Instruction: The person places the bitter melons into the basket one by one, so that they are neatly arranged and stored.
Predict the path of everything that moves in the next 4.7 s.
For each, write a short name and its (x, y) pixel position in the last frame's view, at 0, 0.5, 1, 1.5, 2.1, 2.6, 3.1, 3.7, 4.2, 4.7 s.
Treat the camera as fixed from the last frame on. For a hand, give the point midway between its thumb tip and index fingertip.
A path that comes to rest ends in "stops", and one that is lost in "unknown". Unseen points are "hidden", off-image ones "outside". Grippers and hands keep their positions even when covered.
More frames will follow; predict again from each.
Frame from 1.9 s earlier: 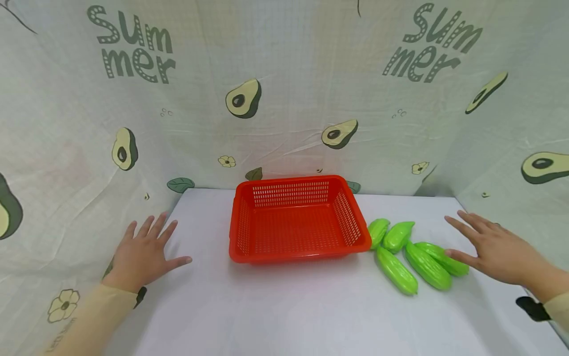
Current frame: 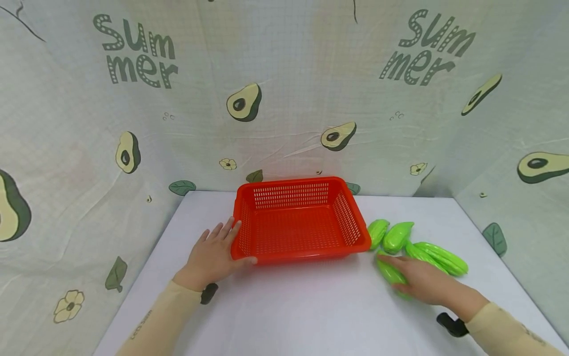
green bitter melon: (393, 274) (395, 275) (413, 273) (384, 223) (303, 205) (277, 213) (264, 223) (260, 227) stops
right hand: (389, 278) (392, 282) (406, 274) (380, 223) (298, 203) (270, 211) (259, 222) (256, 225) stops

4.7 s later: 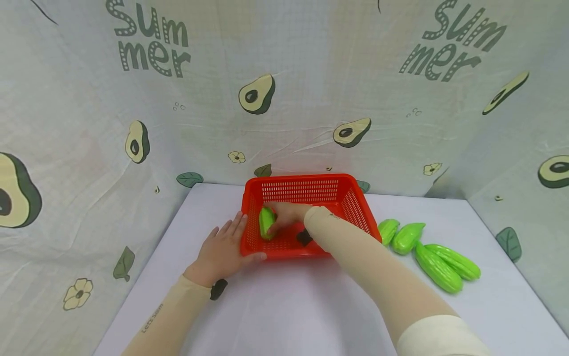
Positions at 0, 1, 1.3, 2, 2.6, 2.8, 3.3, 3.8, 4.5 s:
right hand: (265, 222) (299, 196) (337, 192) (418, 227) (440, 251) (439, 258) (436, 269) (435, 275) (434, 275)

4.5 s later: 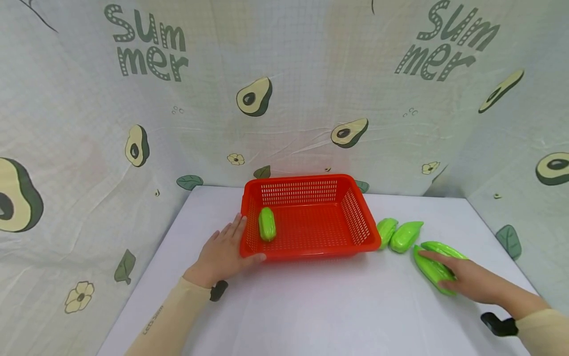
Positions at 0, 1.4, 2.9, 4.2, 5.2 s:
green bitter melon: (436, 271) (425, 228) (312, 204) (285, 221) (281, 223)
right hand: (433, 273) (426, 230) (309, 203) (281, 221) (276, 223)

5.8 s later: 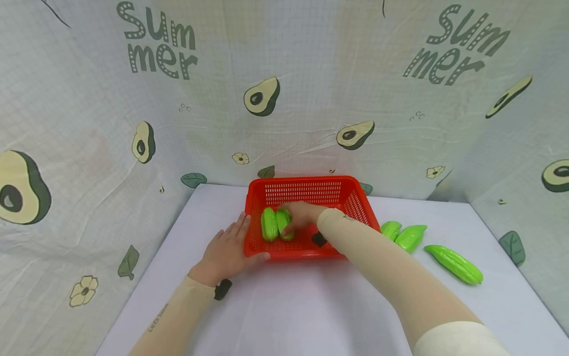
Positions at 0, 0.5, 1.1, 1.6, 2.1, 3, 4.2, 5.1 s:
green bitter melon: (455, 264) (455, 264) (455, 264) (455, 264) (455, 264) (452, 268) (452, 269) (461, 247)
right hand: (279, 224) (286, 216) (362, 217) (430, 247) (448, 258) (451, 269) (450, 269) (456, 250)

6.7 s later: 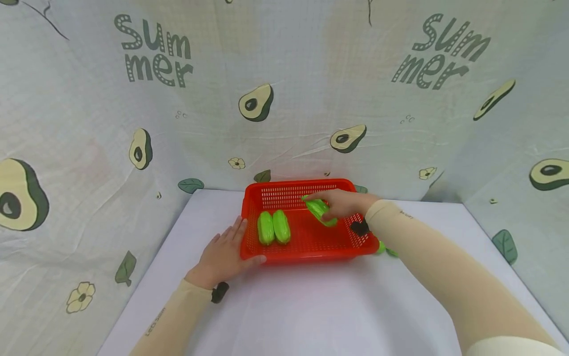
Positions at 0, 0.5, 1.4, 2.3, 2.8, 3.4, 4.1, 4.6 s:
green bitter melon: (320, 211) (309, 219) (300, 224) stops
green bitter melon: (393, 251) (393, 251) (393, 251) (393, 251) (393, 251) (393, 251) (393, 251) (396, 237)
right hand: (314, 213) (302, 220) (294, 224) (291, 227) (303, 214) (378, 216) (404, 240) (398, 246)

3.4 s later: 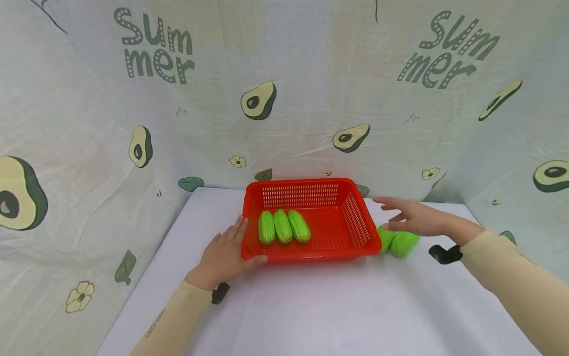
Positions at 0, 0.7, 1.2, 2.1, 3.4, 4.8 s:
green bitter melon: (405, 243) (405, 243) (408, 243) (412, 245) (427, 228) (381, 203)
right hand: (382, 216) (407, 241) (401, 247) (406, 248) (419, 231) (373, 205)

